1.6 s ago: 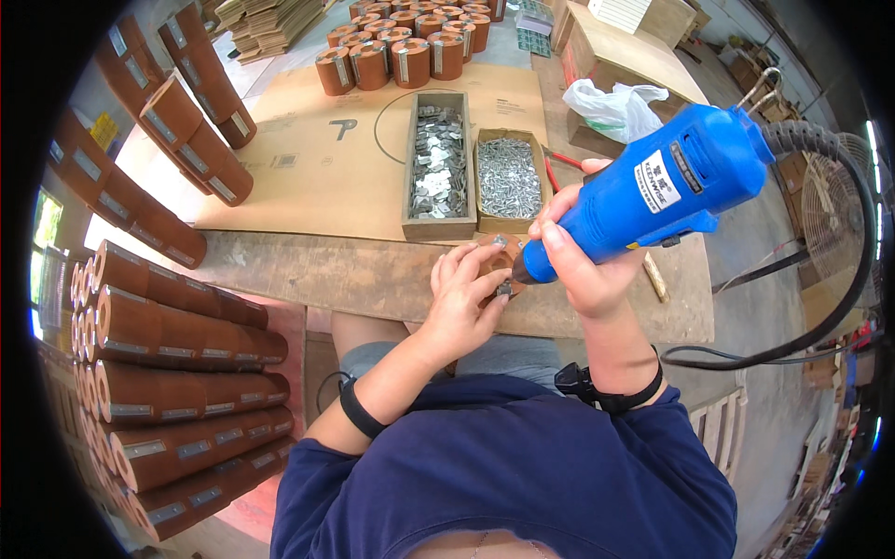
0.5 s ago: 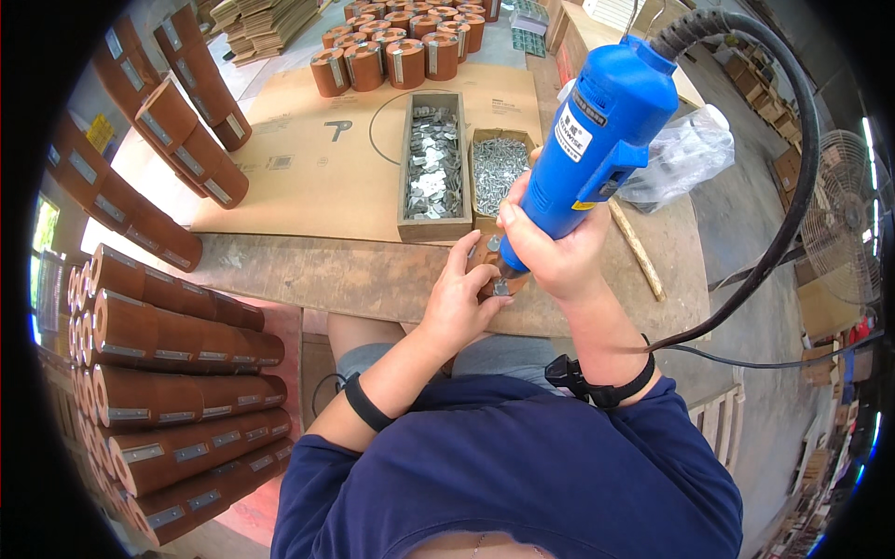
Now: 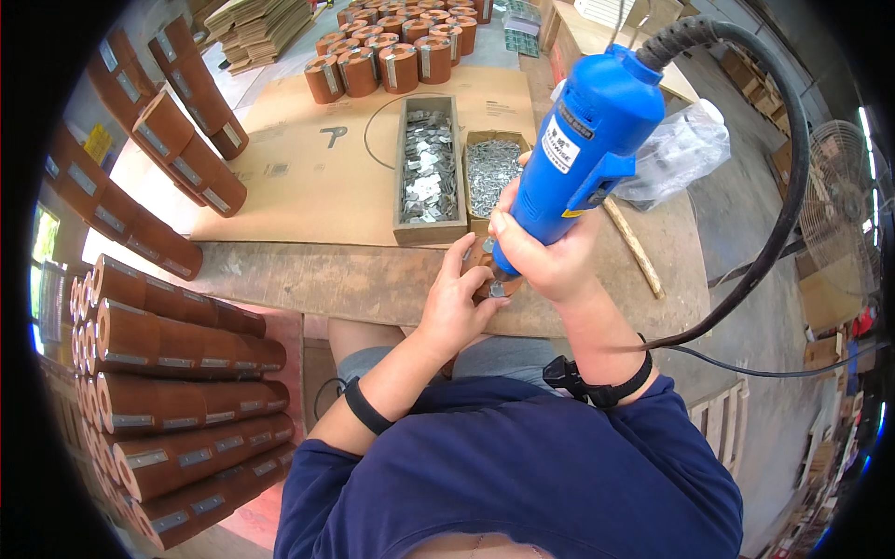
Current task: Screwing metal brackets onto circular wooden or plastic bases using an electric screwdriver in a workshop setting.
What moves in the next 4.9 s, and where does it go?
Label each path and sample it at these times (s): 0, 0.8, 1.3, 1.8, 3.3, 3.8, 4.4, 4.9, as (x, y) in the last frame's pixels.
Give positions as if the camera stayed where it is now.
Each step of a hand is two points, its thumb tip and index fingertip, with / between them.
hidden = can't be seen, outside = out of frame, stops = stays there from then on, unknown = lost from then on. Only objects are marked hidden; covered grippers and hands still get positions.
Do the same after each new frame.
blue electric screwdriver: (573, 161) (621, 233) (591, 250) (585, 249) (596, 264) (597, 261) (587, 254) (588, 250)
brown cylindrical base: (492, 274) (483, 273) (482, 274) (473, 277) (485, 268) (481, 265) (482, 274) (491, 270)
left hand: (503, 304)/(492, 278) (467, 291)/(472, 270) (486, 300)/(477, 268) (481, 307)/(472, 258) (500, 308)/(504, 270) (460, 284)/(465, 273) (463, 298)/(472, 269) (474, 296)/(475, 264)
right hand: (501, 216)/(526, 155) (607, 221)/(608, 224) (581, 237)/(582, 242) (576, 236)/(580, 239) (593, 246)/(594, 248) (591, 243)/(593, 246) (576, 242)/(577, 246) (577, 239)/(581, 242)

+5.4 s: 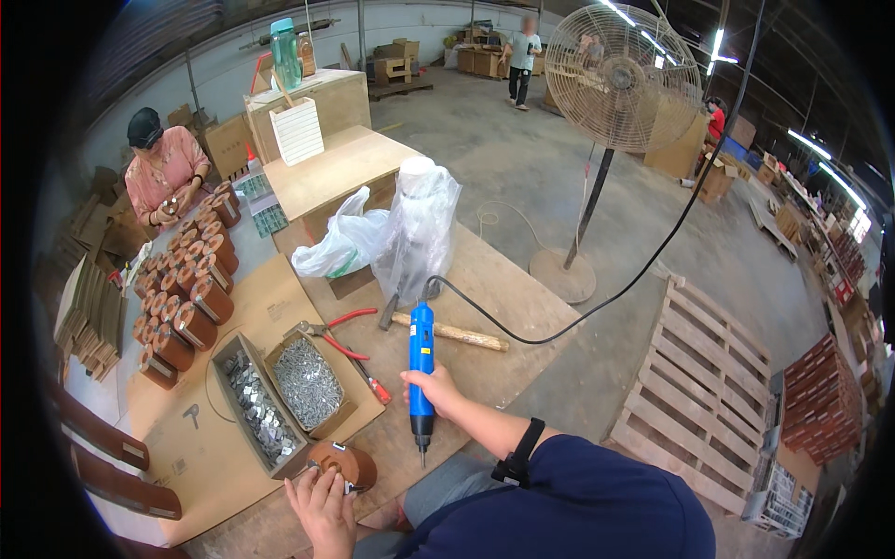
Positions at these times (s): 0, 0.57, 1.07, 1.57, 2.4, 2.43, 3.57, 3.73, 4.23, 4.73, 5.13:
blue electric screwdriver: (421, 370) (422, 371) (422, 374) (428, 369) (433, 373) (432, 373) (420, 374) (421, 369) (419, 367) (388, 348) (393, 364)
left hand: (350, 501)/(340, 480) (353, 495)/(335, 477) (365, 497)/(342, 479) (371, 487)/(342, 469) (368, 489)/(349, 478) (368, 489)/(349, 478) (318, 411)/(310, 408) (317, 396)/(306, 396) (307, 433)/(300, 428) (351, 486)/(347, 480) (354, 492)/(352, 485)
right hand: (403, 374)/(410, 369) (403, 372)/(410, 372) (405, 377)/(411, 375) (411, 366)/(417, 365) (414, 367)/(421, 364) (414, 367)/(421, 365) (402, 376)/(408, 376) (404, 371)/(410, 370) (399, 367)/(406, 368) (359, 386)/(354, 338) (362, 409)/(359, 353)

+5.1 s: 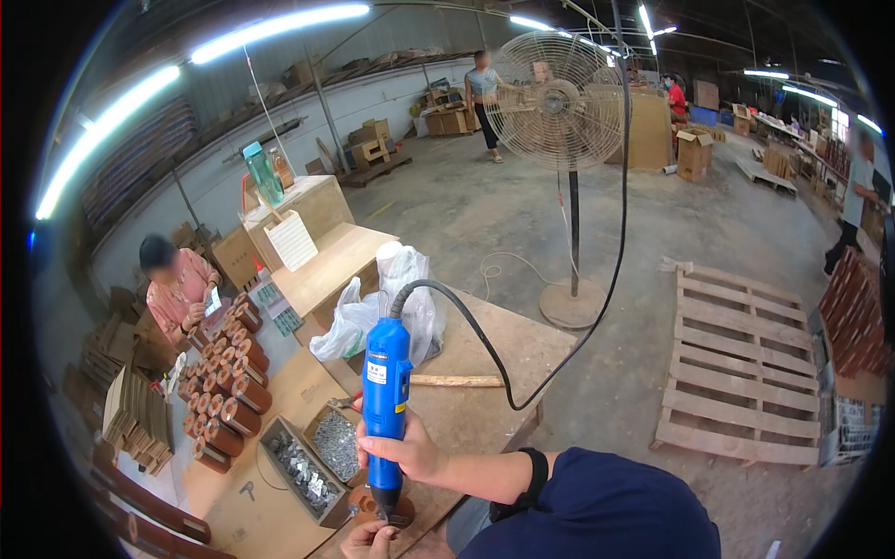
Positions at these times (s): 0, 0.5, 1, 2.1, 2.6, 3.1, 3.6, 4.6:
blue electric screwdriver: (385, 408) (379, 413) (355, 416) (313, 444) (308, 442) (303, 444) (308, 442) (436, 409)
left hand: (388, 527)/(386, 521) (391, 532)/(396, 529) (392, 526)/(389, 519) (392, 525)/(386, 508) (410, 511)/(377, 503) (412, 508)/(388, 507) (413, 509)/(388, 509) (396, 519)/(366, 507)
right hand: (365, 443)/(360, 405) (364, 454)/(352, 411) (341, 456)/(326, 408) (319, 497)/(294, 454) (320, 497)/(296, 463) (316, 503)/(298, 468) (321, 496)/(296, 462) (418, 406)/(423, 401)

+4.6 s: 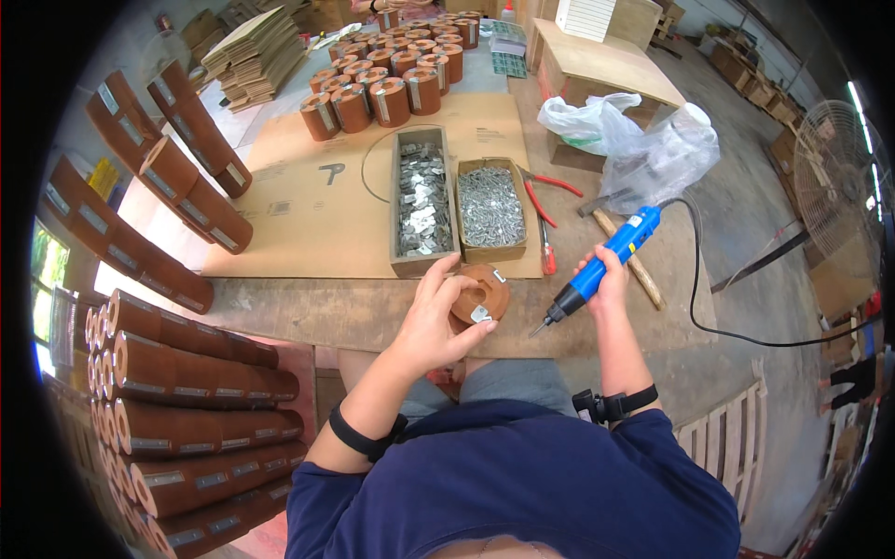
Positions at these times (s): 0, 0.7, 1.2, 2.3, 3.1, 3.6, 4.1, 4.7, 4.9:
blue electric screwdriver: (606, 263) (596, 276) stops
brown cylindrical base: (480, 295) (478, 296) (484, 294) (499, 301) (489, 291) stops
small metal bracket: (480, 314) (480, 317) (487, 318) (514, 283) (508, 275) stops
left hand: (486, 325)/(473, 288) (470, 338)/(457, 275) (514, 325)/(484, 289) (499, 331)/(491, 306) (408, 232)/(406, 226) (424, 234)/(419, 233) (478, 304)/(477, 300) (480, 310)/(483, 297) (486, 319)/(483, 309)
right hand: (598, 246)/(601, 244) (587, 263)/(591, 265) stops

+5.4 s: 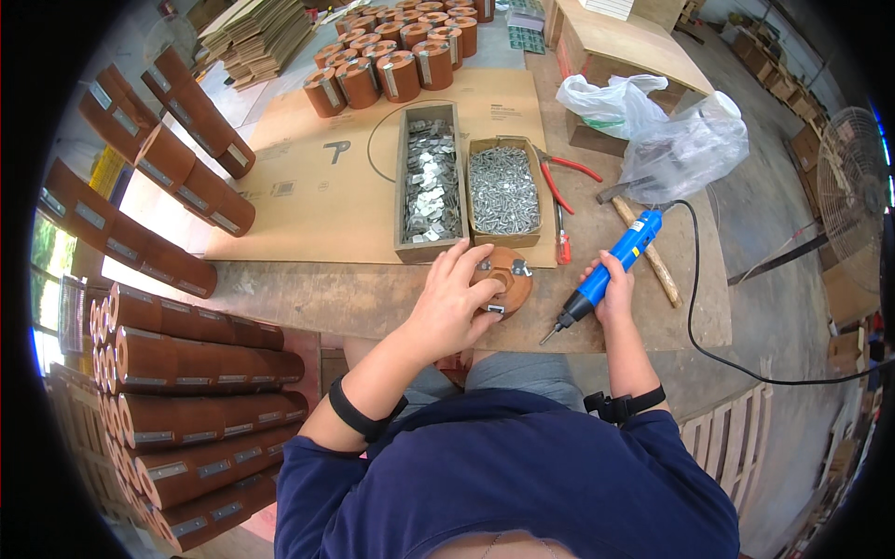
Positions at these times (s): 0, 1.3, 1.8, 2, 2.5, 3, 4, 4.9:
blue electric screwdriver: hidden (612, 267) (613, 267) (613, 267) (613, 267) (612, 268) (612, 264) (690, 280)
small silver screw: hidden hidden hidden hidden hidden hidden (494, 211) (511, 317)
left hand: (488, 317)/(498, 286) (497, 325)/(496, 293) (500, 324)/(497, 298) (497, 324)/(497, 299) (497, 324)/(495, 299) (495, 231)/(495, 209) (504, 213)/(503, 205) (508, 324)/(504, 314)

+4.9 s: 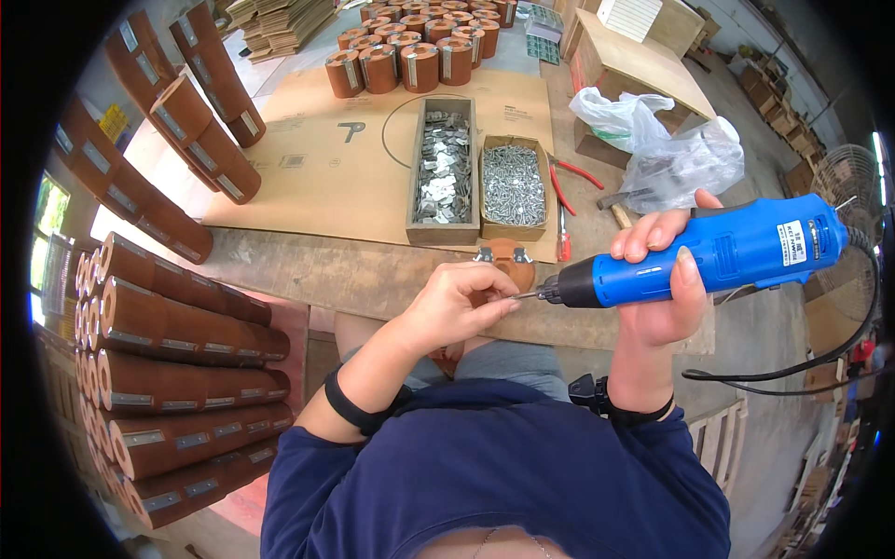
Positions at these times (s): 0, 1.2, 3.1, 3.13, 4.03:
blue electric screwdriver: (692, 259) (635, 193) (600, 171) (600, 171) (635, 256)
left hand: (515, 302)/(511, 293) (488, 287)/(504, 275) (515, 308)/(502, 282) (515, 309)/(502, 282) (501, 297)/(502, 255)
right hand: (685, 262)/(708, 184) (542, 225)/(586, 158) (523, 218)/(548, 161) (524, 219)/(549, 162) (636, 239)/(635, 237)

